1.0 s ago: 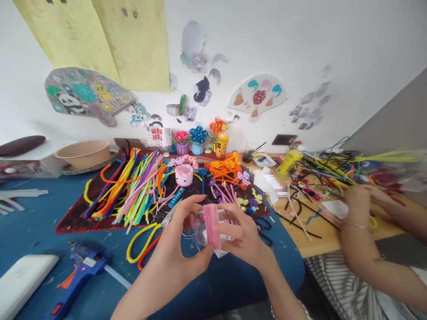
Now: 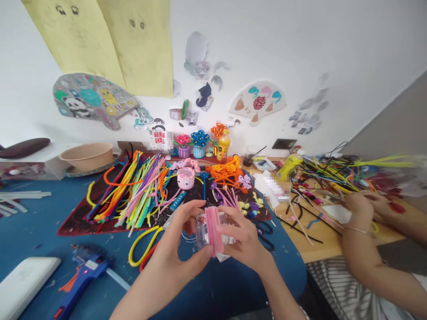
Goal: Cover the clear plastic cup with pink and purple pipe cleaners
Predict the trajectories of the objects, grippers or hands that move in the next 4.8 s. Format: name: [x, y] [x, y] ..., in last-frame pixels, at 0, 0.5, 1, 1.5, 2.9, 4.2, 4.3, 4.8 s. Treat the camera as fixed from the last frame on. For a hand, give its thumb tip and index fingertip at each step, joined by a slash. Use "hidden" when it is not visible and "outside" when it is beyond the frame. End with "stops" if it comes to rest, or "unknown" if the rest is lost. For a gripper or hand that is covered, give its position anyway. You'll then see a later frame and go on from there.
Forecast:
clear plastic cup with pink pipe cleaner strips: [209, 231] [216, 249] [233, 292] [225, 286] [202, 212] [199, 194] stops
purple pipe cleaner: hidden hidden hidden hidden hidden [230, 218] [230, 217] [218, 209]
left hand: [206, 243]/[202, 207] [217, 268]/[211, 221] outside/[230, 254] [220, 299]/[224, 244] [196, 223]/[195, 198] [189, 206]/[195, 196] [189, 209]/[196, 201] [222, 210]/[221, 207]
right hand: [215, 246]/[213, 232] [222, 267]/[213, 247] [239, 316]/[229, 289] outside/[218, 281] [206, 220]/[204, 200] [229, 206]/[229, 211] [230, 205]/[229, 209] [224, 209]/[218, 210]

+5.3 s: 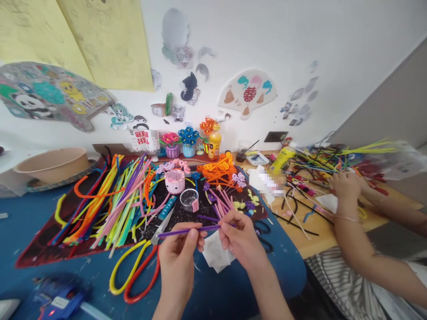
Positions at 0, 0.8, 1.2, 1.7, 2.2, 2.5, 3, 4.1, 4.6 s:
purple pipe cleaner: [197, 229] [213, 242] [213, 241] [211, 237] [206, 230] [205, 230] [204, 231] [192, 239] [193, 246]
left hand: [197, 229]/[196, 227] [211, 250]/[208, 281] [212, 248]/[208, 282] [205, 248]/[204, 258] [193, 249]/[198, 235] [189, 252]/[196, 234] [186, 253]/[197, 236] [190, 242]/[191, 238] [191, 248]/[192, 247]
right hand: [222, 223]/[222, 227] [213, 236]/[206, 239] [208, 242]/[204, 244] [206, 234]/[209, 245] [204, 222]/[204, 237] [205, 222]/[203, 233] [206, 220]/[203, 228] [192, 243]/[195, 251] [192, 250]/[195, 259]

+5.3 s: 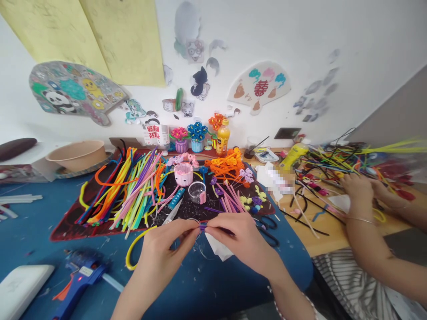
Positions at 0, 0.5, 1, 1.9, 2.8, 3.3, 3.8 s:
purple pipe cleaner: [203, 227] [200, 224] [202, 227] [215, 225] [206, 227] [201, 226] [190, 234]
left hand: [197, 230]/[200, 230] [193, 231]/[200, 230] [205, 233]/[204, 236] [209, 236]/[207, 220] [196, 225]/[198, 224] [163, 237]/[161, 231] [84, 292]/[64, 288]
right hand: [206, 228]/[205, 238] [206, 230]/[201, 235] [206, 231]/[202, 241] [210, 217]/[212, 221] [217, 230]/[213, 225] [216, 231]/[212, 230] [204, 238]/[201, 236]

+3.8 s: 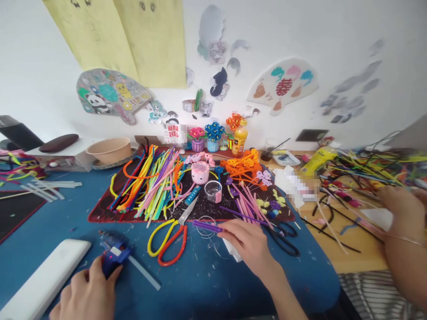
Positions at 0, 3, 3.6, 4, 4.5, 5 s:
clear plastic cup with pink pipe cleaner strips: [213, 191] [213, 191] [213, 191] [213, 191] [212, 183] [215, 180]
purple pipe cleaner: [208, 228] [188, 224] [205, 217] [230, 206] [233, 206] [228, 192]
blue hot glue gun: [115, 254] hidden [129, 250] [127, 242] stops
right hand: [222, 233]/[219, 231] [199, 231]/[198, 231] [216, 223]/[215, 223] [240, 211]/[239, 214] [241, 207]/[242, 210] [235, 196]/[238, 199]

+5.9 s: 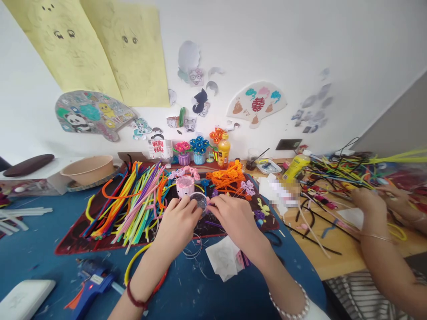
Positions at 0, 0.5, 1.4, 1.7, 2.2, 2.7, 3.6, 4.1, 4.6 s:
clear plastic cup with pink pipe cleaner strips: [199, 204] [198, 210] [201, 225] [200, 224] [199, 226] [198, 226] [196, 226] [196, 226] [196, 230]
purple pipe cleaner: [207, 205] [206, 209] [204, 219] [203, 219] [203, 221] [202, 222] [200, 224] [200, 224] [199, 230]
left hand: [198, 213]/[197, 219] [197, 215]/[195, 221] [198, 221]/[196, 232] [198, 222]/[196, 230] [196, 224]/[193, 233] [195, 225]/[189, 235] [192, 224]/[187, 234] [192, 221]/[187, 233] [190, 226]/[186, 237]
right hand: [210, 206]/[211, 206] [211, 208]/[210, 203] [203, 231]/[194, 202] [202, 231]/[195, 202] [200, 237]/[193, 208] [201, 238]/[194, 205] [195, 233]/[191, 210] [195, 234]/[191, 211] [199, 239]/[196, 204]

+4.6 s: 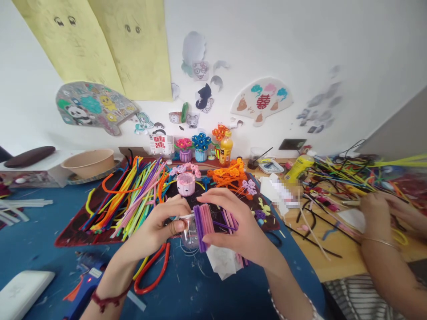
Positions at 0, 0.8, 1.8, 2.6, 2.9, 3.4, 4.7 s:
clear plastic cup with pink pipe cleaner strips: [197, 228] [196, 231] [198, 237] [194, 234] [193, 236] [194, 230] [208, 232]
purple pipe cleaner: [199, 228] [199, 230] [199, 238] [195, 234] [193, 236] [195, 230] [203, 237]
left hand: [190, 224]/[185, 235] [191, 225]/[184, 235] [191, 229]/[184, 239] [185, 224]/[179, 237] [185, 225]/[179, 238] [185, 223]/[182, 238] [192, 243]/[194, 227]
right hand: [199, 238]/[197, 201] [197, 237]/[196, 206] [190, 238]/[194, 194] [190, 266]/[188, 202] [187, 270]/[184, 209] [192, 278]/[198, 195] [208, 237]/[207, 212]

